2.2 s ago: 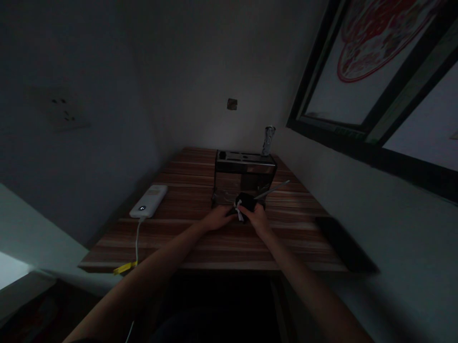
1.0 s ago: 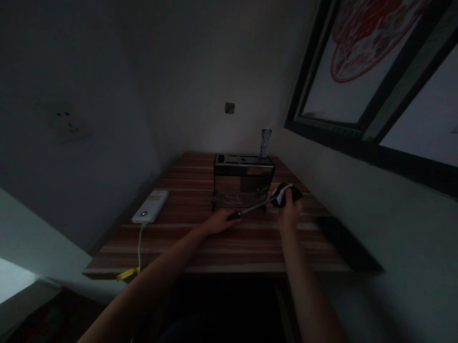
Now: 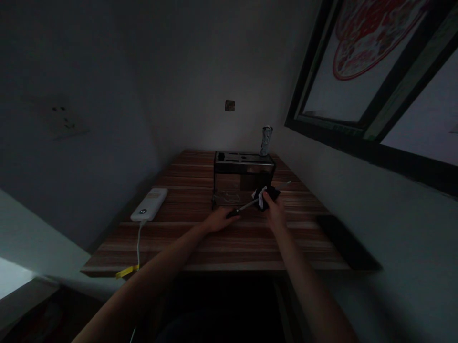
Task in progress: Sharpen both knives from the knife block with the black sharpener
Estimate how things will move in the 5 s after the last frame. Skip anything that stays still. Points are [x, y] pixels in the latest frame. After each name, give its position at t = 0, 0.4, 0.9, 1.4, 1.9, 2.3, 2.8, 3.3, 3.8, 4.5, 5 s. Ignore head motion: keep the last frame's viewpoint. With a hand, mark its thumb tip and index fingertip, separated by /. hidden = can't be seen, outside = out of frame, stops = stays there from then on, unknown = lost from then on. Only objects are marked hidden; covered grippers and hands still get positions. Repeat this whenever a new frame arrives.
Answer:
long knife with black handle: [253, 202] [258, 197] [259, 197] [249, 205] [256, 205] [258, 208] [255, 203] [260, 196] [259, 196] [246, 205] [256, 204]
black sharpener with white trim: [267, 196] [248, 205] [245, 207] [261, 200] [283, 194] [294, 195] [273, 195] [248, 206] [245, 207] [256, 201] [283, 194]
right hand: [264, 192]/[264, 189] [245, 205]/[245, 200] [241, 208]/[242, 202] [258, 196]/[256, 194] [287, 190]/[285, 189] [302, 191]/[299, 190] [275, 191]/[271, 189] [243, 205]/[244, 202] [240, 207]/[241, 203] [253, 198]/[252, 196] [287, 190]/[285, 188]

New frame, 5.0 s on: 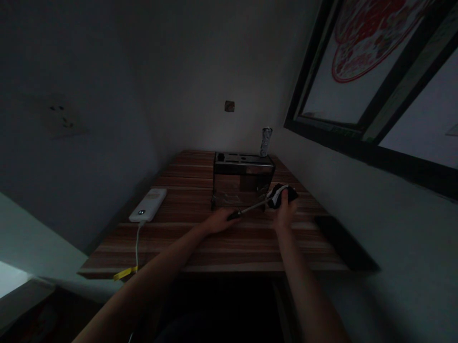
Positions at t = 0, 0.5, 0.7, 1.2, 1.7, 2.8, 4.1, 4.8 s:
black sharpener with white trim: [282, 195] [291, 196] [287, 195] [245, 208] [245, 208] [293, 196] [244, 207] [262, 199]
right hand: [286, 191]/[284, 189] [299, 193]/[295, 191] [293, 192]/[290, 190] [240, 208]/[241, 205] [240, 207]/[241, 204] [301, 193]/[297, 190] [240, 208]/[240, 205] [260, 195]/[258, 194]

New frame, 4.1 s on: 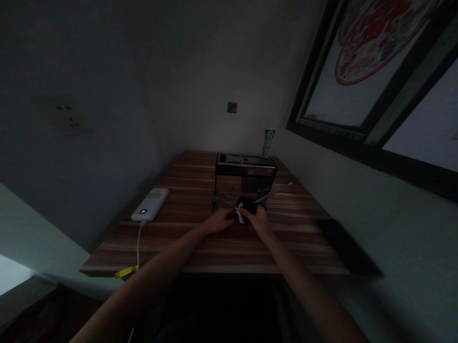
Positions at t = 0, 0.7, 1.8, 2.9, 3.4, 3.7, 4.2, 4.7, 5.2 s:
long knife with black handle: [260, 199] [250, 206] [259, 210] [259, 207] [258, 208] [257, 207] [252, 206] [261, 200] [261, 199]
black sharpener with white trim: [245, 209] [264, 200] [299, 202] [300, 198] [289, 196] [286, 197] [267, 200] [247, 209] [247, 209]
right hand: [241, 210]/[241, 206] [262, 197]/[260, 195] [308, 199]/[303, 199] [313, 196]/[302, 191] [298, 194]/[293, 192] [293, 194]/[290, 192] [267, 196]/[263, 193] [243, 209]/[243, 205] [243, 207]/[243, 202]

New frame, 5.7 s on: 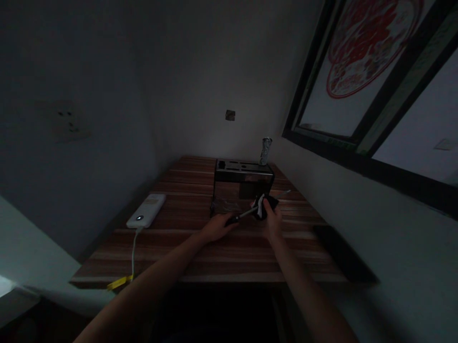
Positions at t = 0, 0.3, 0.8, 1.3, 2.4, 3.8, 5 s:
long knife with black handle: [252, 211] [255, 209] [255, 212] [252, 211] [261, 205] [256, 213] [258, 207]
black sharpener with white trim: [265, 206] [284, 196] [285, 200] [264, 206] [249, 214] [288, 202] [245, 217]
right hand: [265, 201]/[262, 199] [288, 192]/[284, 191] [292, 195]/[287, 194] [266, 202]/[262, 199] [246, 212]/[245, 209] [294, 196]/[292, 195] [240, 217]/[240, 216]

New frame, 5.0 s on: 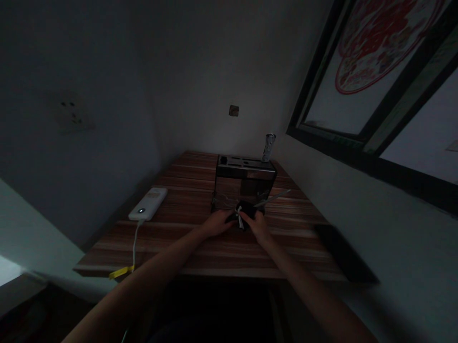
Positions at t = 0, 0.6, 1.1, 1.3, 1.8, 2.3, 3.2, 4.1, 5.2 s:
long knife with black handle: [260, 204] [261, 204] [254, 207] [256, 209] [258, 211] [257, 211] [260, 203] [246, 210] [258, 212]
black sharpener with white trim: [245, 213] [248, 213] [268, 203] [281, 201] [293, 201] [289, 200] [245, 212] [256, 208] [294, 201]
right hand: [241, 213]/[241, 212] [245, 210]/[244, 206] [268, 200]/[266, 197] [284, 197]/[283, 193] [298, 197]/[295, 196] [295, 197]/[291, 196] [240, 213]/[240, 211] [254, 205]/[250, 203] [300, 196]/[296, 195]

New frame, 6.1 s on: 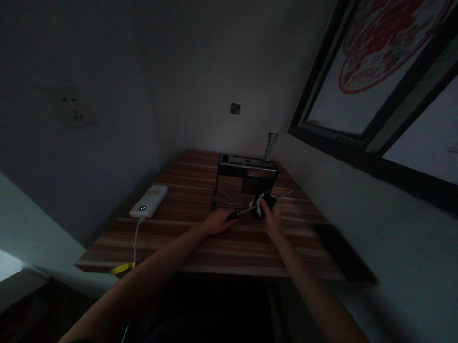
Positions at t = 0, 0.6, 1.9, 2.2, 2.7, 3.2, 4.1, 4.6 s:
long knife with black handle: [250, 209] [261, 204] [258, 207] [259, 209] [258, 209] [255, 206] [260, 204] [247, 208]
black sharpener with white trim: [263, 205] [247, 213] [286, 200] [290, 200] [289, 200] [268, 204] [247, 212] [260, 206]
right hand: [263, 201]/[259, 198] [242, 213]/[242, 210] [289, 196]/[287, 194] [295, 196]/[293, 194] [296, 197]/[292, 194] [268, 202]/[266, 197] [243, 212]/[243, 208] [259, 203]/[257, 200]

